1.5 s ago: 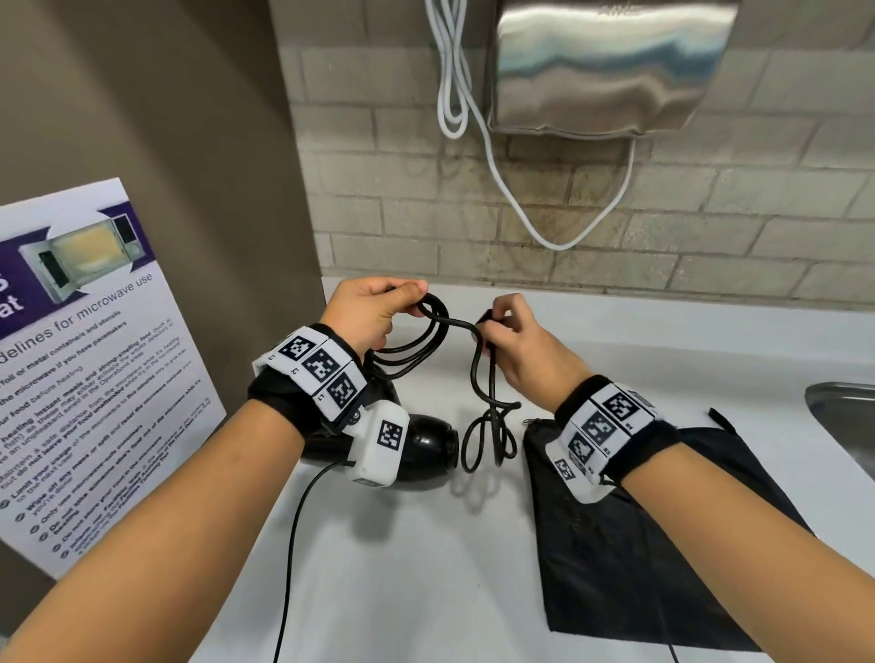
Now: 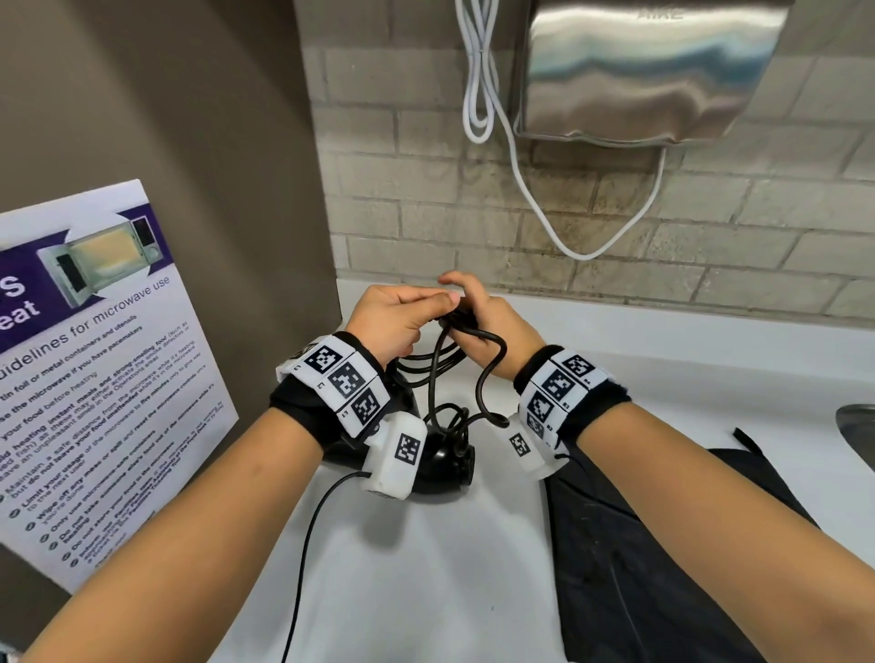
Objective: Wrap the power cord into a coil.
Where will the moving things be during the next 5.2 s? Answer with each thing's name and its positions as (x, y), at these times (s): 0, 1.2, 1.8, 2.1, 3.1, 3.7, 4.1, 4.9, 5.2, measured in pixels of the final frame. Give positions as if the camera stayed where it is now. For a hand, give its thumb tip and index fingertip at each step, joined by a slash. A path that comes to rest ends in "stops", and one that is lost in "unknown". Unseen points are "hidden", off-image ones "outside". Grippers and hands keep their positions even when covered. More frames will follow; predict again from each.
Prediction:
black power cord: (446, 344) (450, 359) (464, 365) (456, 357) (449, 337) (454, 332) (447, 344) stops
left hand: (454, 293)/(459, 293) (447, 301)/(452, 314) (468, 323)/(470, 326) (445, 305)/(451, 313) (442, 294)/(448, 304) (441, 289)/(446, 296) (454, 298)/(465, 308) (436, 292)/(441, 305) (443, 299)/(446, 309)
right hand: (444, 322)/(438, 281) (436, 381)/(420, 367) (513, 281)/(513, 284) (544, 347)/(546, 355) (469, 307)/(451, 311) (478, 291)/(465, 295) (443, 290)/(428, 288) (459, 357)/(426, 334) (470, 332)/(460, 326)

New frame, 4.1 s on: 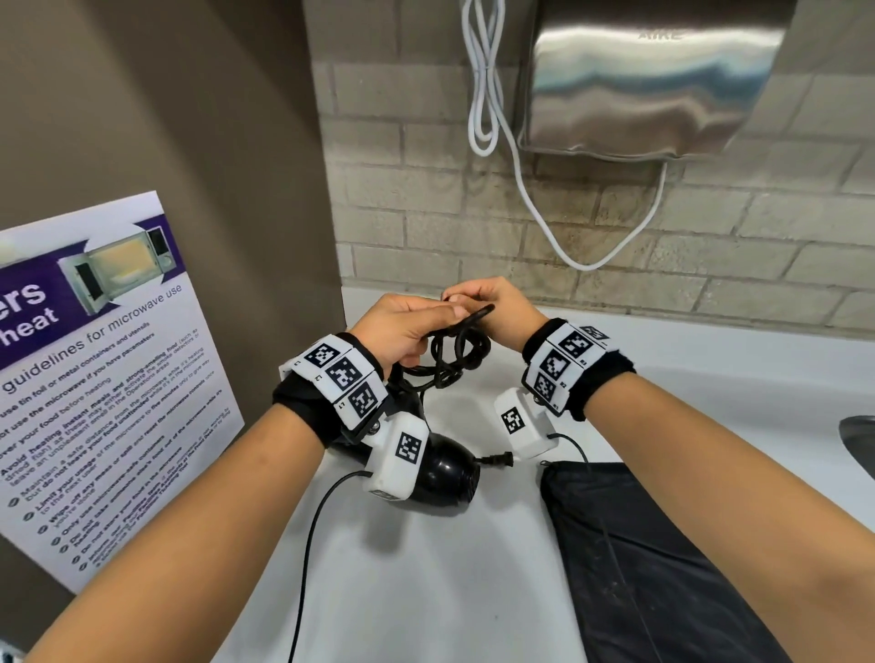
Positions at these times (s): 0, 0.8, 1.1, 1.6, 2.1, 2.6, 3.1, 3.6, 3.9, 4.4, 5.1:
black power cord: (453, 353) (447, 351) (453, 353) (456, 367) (451, 369) (459, 348) (461, 344) (459, 340) (456, 333) (446, 334) (443, 346)
left hand: (459, 308)/(470, 318) (442, 301)/(447, 315) (448, 308)/(451, 319) (461, 335)/(461, 329) (452, 332)/(455, 324) (460, 324)/(459, 319) (463, 319)/(456, 302) (467, 316)/(476, 302) (454, 304)/(457, 287) (444, 286)/(452, 283) (454, 309)/(455, 298)
right hand: (449, 300)/(433, 298) (463, 366)/(431, 343) (475, 341)/(464, 335) (504, 348)/(495, 347) (452, 355)/(434, 358) (484, 275)/(486, 281) (468, 279)/(467, 284) (485, 295)/(491, 301) (499, 309)/(499, 323) (446, 349)/(453, 368) (503, 416)/(507, 430)

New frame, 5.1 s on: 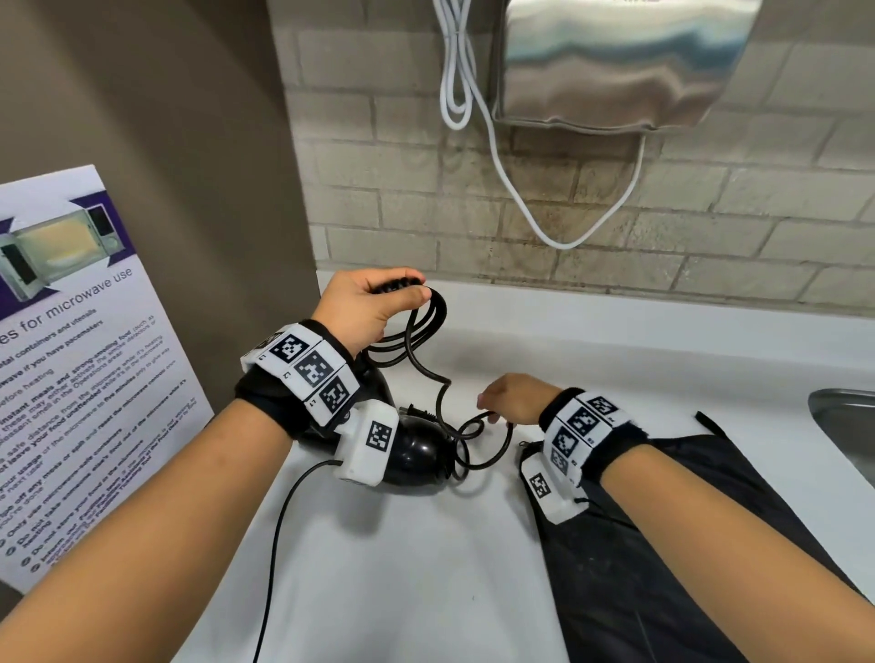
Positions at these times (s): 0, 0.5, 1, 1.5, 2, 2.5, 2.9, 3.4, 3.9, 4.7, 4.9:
black power cord: (417, 328) (417, 334) (420, 331) (418, 329) (417, 325) (423, 347) stops
left hand: (424, 289)/(425, 278) (428, 294)/(428, 275) (431, 295)/(432, 279) (426, 287)/(425, 275) (425, 267)/(426, 265) (440, 301)/(444, 275) (424, 303)/(432, 291) (414, 298)/(423, 291) (426, 297)/(434, 293) (426, 308)/(433, 303) (427, 304)/(433, 300)
right hand: (481, 398)/(485, 413) (456, 425)/(441, 427) (443, 432)/(446, 434) (480, 319)/(479, 312) (462, 328)/(452, 325) (433, 311)/(415, 295) (517, 303)/(522, 307) (495, 337)/(482, 336) (425, 355)/(399, 339) (533, 336)/(522, 323) (491, 357)/(434, 333)

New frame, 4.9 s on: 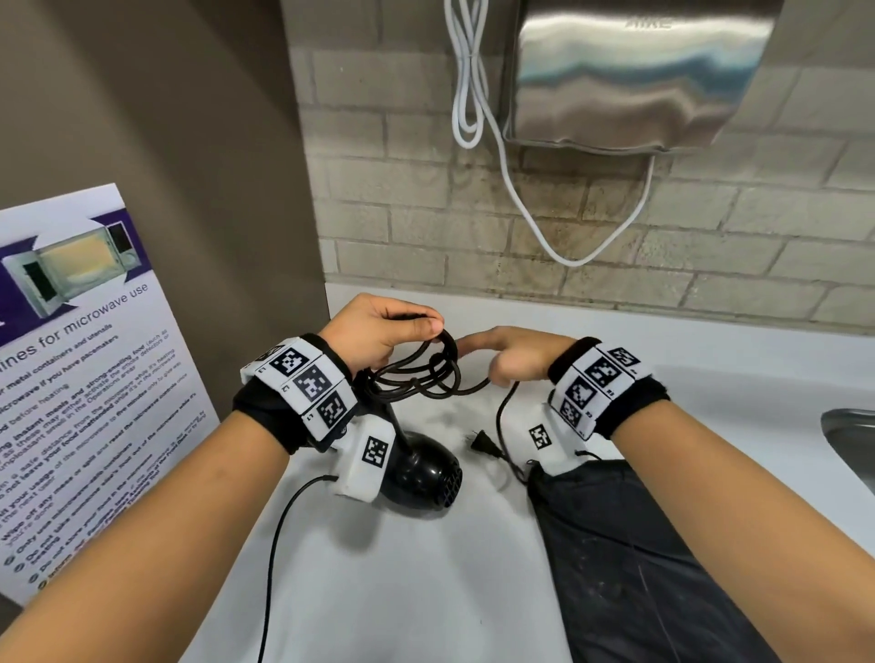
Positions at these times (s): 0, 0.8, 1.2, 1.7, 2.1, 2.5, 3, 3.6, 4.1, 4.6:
black power cord: (431, 369) (432, 371) (433, 372) (433, 363) (440, 362) (444, 358) (450, 358) (442, 342) stops
left hand: (438, 322)/(444, 319) (441, 328)/(448, 325) (443, 324)/(451, 323) (433, 322)/(440, 312) (436, 317)/(445, 316) (440, 312)/(454, 300) (455, 330)/(471, 322) (431, 288)/(442, 297) (434, 292)/(449, 280) (429, 282)/(444, 282)
right hand: (501, 374)/(443, 350) (524, 364)/(521, 368) (444, 379)/(433, 384) (501, 337)/(473, 323) (459, 357)/(454, 366) (478, 275)/(478, 284) (473, 273)/(469, 282) (468, 312)/(470, 317) (464, 273)/(476, 306) (444, 316)/(442, 303)

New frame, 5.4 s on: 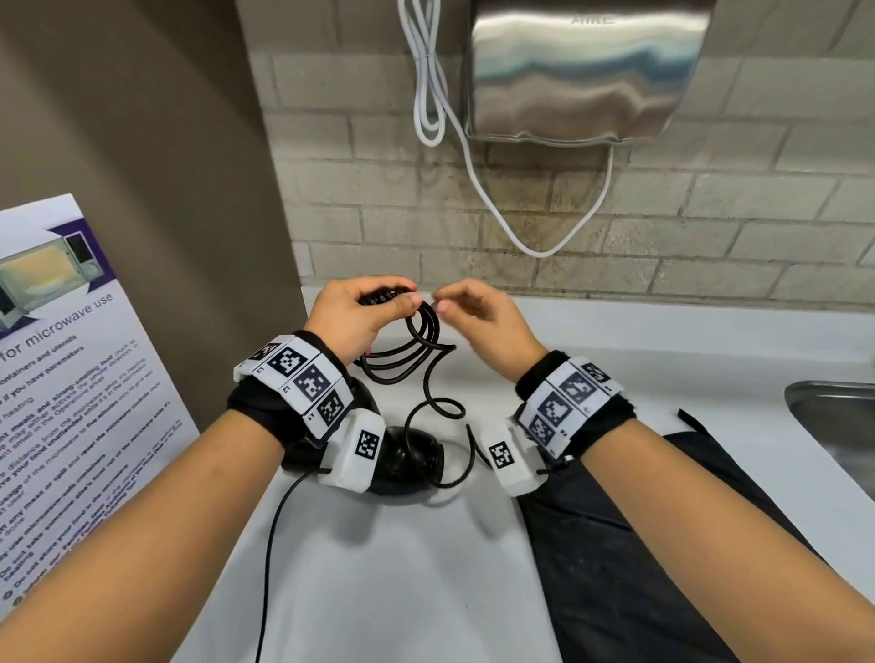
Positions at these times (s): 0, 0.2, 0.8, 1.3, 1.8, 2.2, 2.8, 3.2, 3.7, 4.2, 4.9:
left hand: (419, 292)/(418, 282) (420, 297)/(415, 279) (423, 298)/(419, 279) (422, 295)/(420, 277) (421, 291)/(419, 278) (417, 286)/(418, 279) (402, 274)/(410, 275) (415, 278)/(424, 277) (421, 285)/(433, 278) (403, 279)/(410, 280) (397, 274)/(405, 275)
right hand: (432, 307)/(432, 302) (496, 372)/(499, 379) (530, 454)/(524, 448) (537, 454)/(537, 454) (544, 477)/(546, 479) (549, 420)/(542, 424) (452, 340)/(447, 344) (424, 329)/(424, 326) (429, 316)/(424, 301) (480, 314)/(480, 312) (425, 344)/(401, 329)

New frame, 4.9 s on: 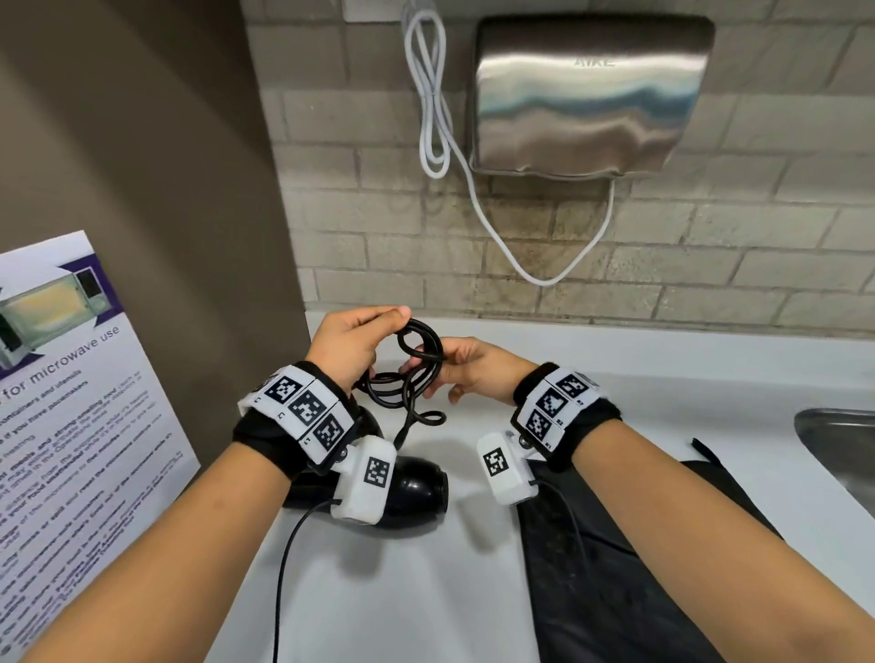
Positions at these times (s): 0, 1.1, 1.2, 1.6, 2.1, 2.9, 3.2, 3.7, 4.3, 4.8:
black power cord: (413, 369) (415, 372) (417, 373) (417, 375) (414, 376) (414, 366) (406, 376) (404, 366) (393, 351) (395, 357)
left hand: (403, 306)/(410, 307) (404, 319)/(411, 325) (406, 322)/(414, 328) (404, 326)/(412, 332) (405, 321)/(413, 321) (402, 319)/(414, 317) (409, 339)/(418, 331) (391, 309)/(398, 312) (370, 294)/(380, 299) (397, 305)/(403, 303)
right hand: (429, 374)/(406, 361) (471, 333)/(464, 339) (479, 325)/(472, 328) (479, 343)/(477, 351) (423, 346)/(408, 354) (406, 308)/(403, 320) (404, 313)/(398, 313) (446, 367)/(413, 324) (415, 372)/(411, 339) (390, 379)/(395, 353)

